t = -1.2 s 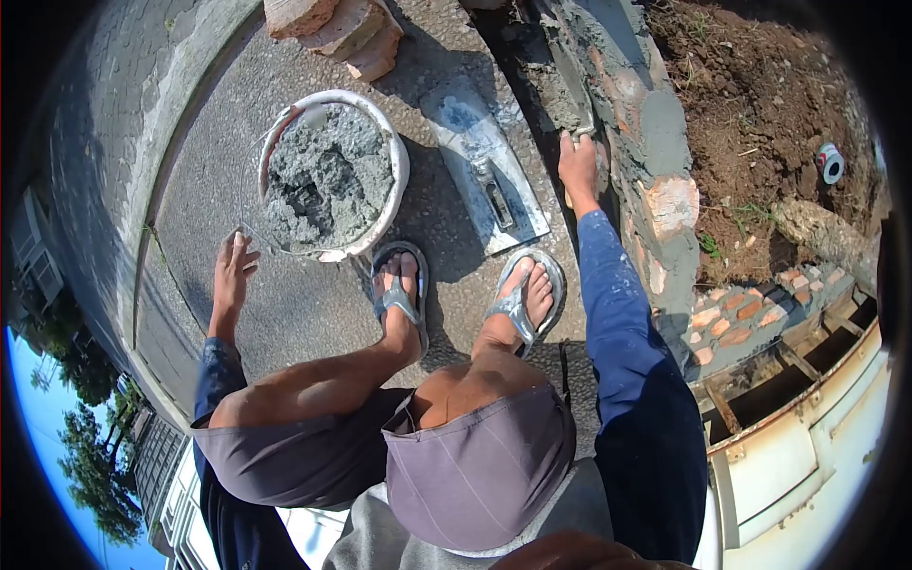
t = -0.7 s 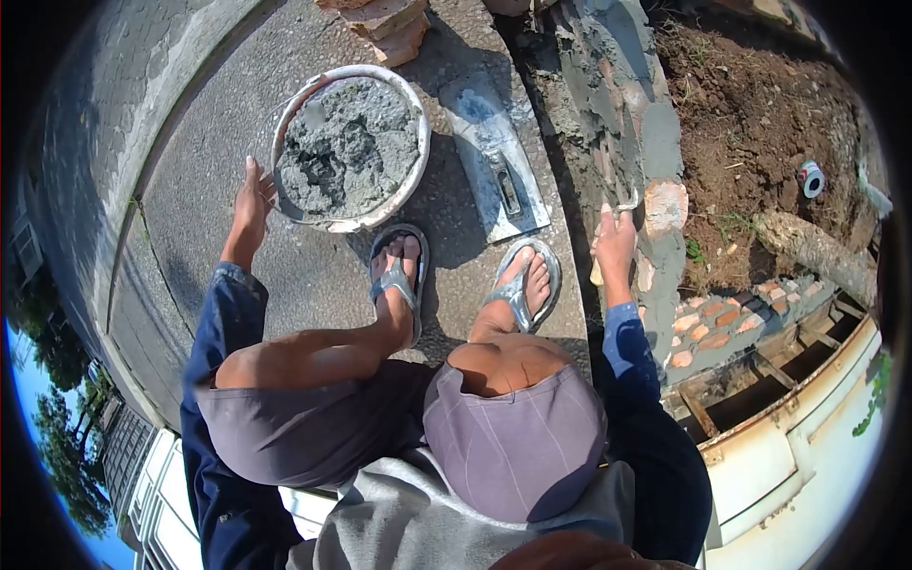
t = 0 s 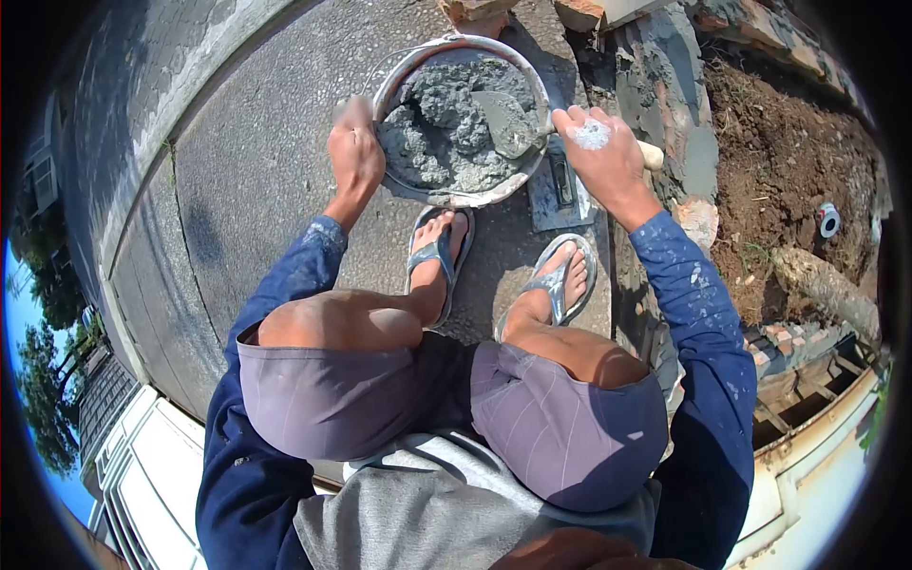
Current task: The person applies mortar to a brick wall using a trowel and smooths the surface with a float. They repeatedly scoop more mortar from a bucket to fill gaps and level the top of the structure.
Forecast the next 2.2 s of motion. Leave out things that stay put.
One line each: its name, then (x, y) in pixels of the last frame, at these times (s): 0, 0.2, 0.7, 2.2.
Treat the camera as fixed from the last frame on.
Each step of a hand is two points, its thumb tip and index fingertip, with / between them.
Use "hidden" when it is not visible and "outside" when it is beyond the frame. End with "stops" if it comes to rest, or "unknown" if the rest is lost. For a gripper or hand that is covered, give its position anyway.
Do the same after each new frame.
steel trowel with wooden handle: (519, 125) (521, 144) (600, 156) (606, 112)
white bucket of mortar: (460, 123) (478, 126) (446, 116) (422, 124)
left hand: (361, 99)/(374, 128) (391, 93)/(403, 113) (340, 99)/(353, 134) (323, 125)/(349, 146)
right hand: (579, 131)/(573, 122) (560, 165)/(548, 143) (607, 193)/(614, 186) (601, 140)/(608, 142)

